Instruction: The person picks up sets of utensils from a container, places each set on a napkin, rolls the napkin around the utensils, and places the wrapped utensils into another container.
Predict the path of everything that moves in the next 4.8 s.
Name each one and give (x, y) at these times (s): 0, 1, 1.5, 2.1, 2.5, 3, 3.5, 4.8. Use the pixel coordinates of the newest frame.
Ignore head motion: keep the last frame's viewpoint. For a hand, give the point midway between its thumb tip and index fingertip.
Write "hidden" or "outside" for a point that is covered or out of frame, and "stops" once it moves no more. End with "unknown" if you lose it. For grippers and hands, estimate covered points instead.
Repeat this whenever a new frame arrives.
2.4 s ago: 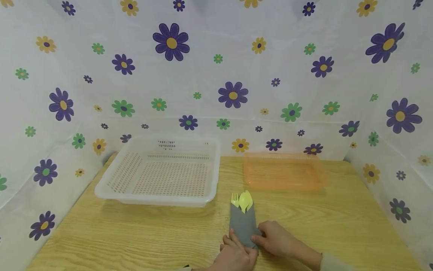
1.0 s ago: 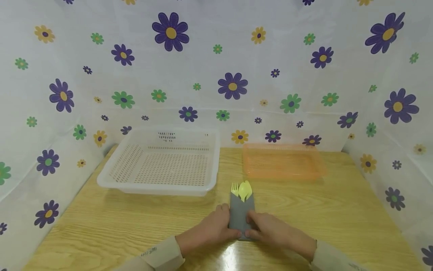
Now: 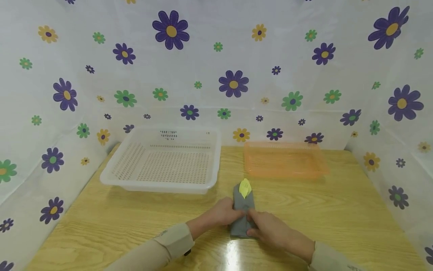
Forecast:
gray napkin bundle with yellow utensils: (244, 208) (246, 205) (246, 204) (243, 205) (242, 205) (244, 196) (246, 179) (245, 178)
left hand: (232, 210) (237, 208) (238, 207) (238, 206) (240, 205) (242, 194) (244, 174) (243, 172)
right hand: (239, 221) (241, 221) (240, 222) (239, 223) (238, 223) (244, 207) (253, 184) (253, 181)

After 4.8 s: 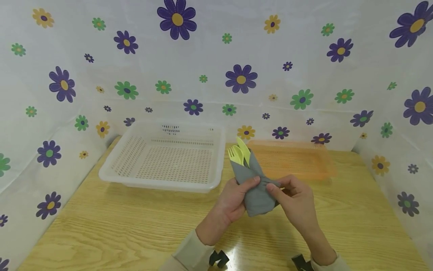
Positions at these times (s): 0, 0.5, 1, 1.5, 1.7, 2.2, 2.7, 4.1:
gray napkin bundle with yellow utensils: (251, 179) (249, 179) (249, 179) (248, 178) (248, 178) (246, 174) (247, 175) (244, 172)
right hand: (260, 183) (257, 185) (258, 185) (260, 185) (260, 184) (260, 181) (259, 180) (252, 177)

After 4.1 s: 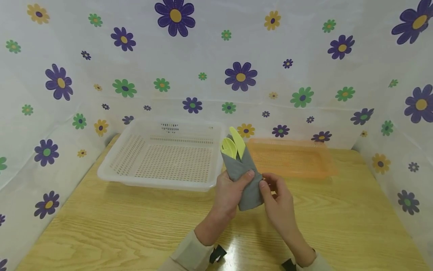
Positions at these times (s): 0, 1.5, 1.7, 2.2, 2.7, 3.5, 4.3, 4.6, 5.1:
gray napkin bundle with yellow utensils: (244, 171) (245, 174) (247, 174) (245, 173) (244, 172) (256, 168) stops

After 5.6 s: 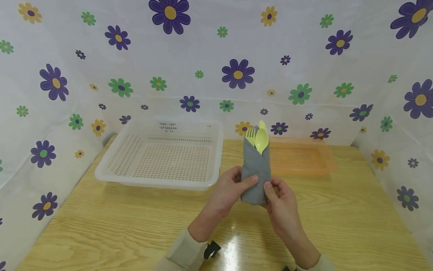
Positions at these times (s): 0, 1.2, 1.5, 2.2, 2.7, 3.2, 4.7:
gray napkin bundle with yellow utensils: (256, 165) (256, 164) (267, 160) (266, 160) (266, 158) (261, 160) (255, 162)
left hand: (247, 172) (249, 172) (253, 176) (257, 183) (257, 185) (249, 170) (246, 175)
right hand: (255, 178) (256, 179) (264, 174) (265, 174) (266, 175) (264, 177) (255, 176)

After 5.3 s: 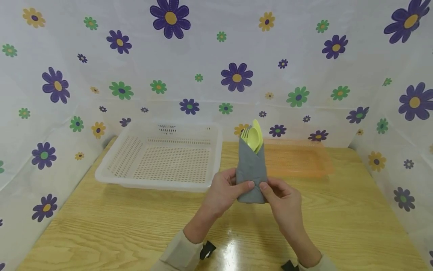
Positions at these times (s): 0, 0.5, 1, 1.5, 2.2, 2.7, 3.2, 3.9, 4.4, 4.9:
gray napkin bundle with yellow utensils: (252, 164) (251, 164) (252, 164) (253, 165) (247, 167) (232, 162) (216, 153) (199, 142) (200, 154) (202, 160)
left hand: (243, 176) (243, 176) (244, 176) (243, 175) (237, 176) (223, 170) (207, 161) (190, 151) (188, 160) (191, 165)
right hand: (252, 179) (252, 178) (251, 180) (253, 179) (246, 180) (234, 176) (219, 168) (213, 170) (209, 175) (210, 176)

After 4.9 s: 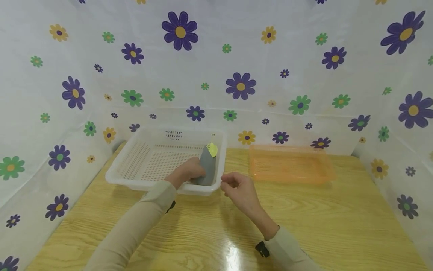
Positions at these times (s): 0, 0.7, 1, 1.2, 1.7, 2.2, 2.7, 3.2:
left hand: (196, 169) (197, 174) (196, 174) (194, 171) (199, 175) stops
right hand: (214, 179) (214, 179) (215, 180) (215, 180) (214, 180) (214, 182) (223, 182) unknown

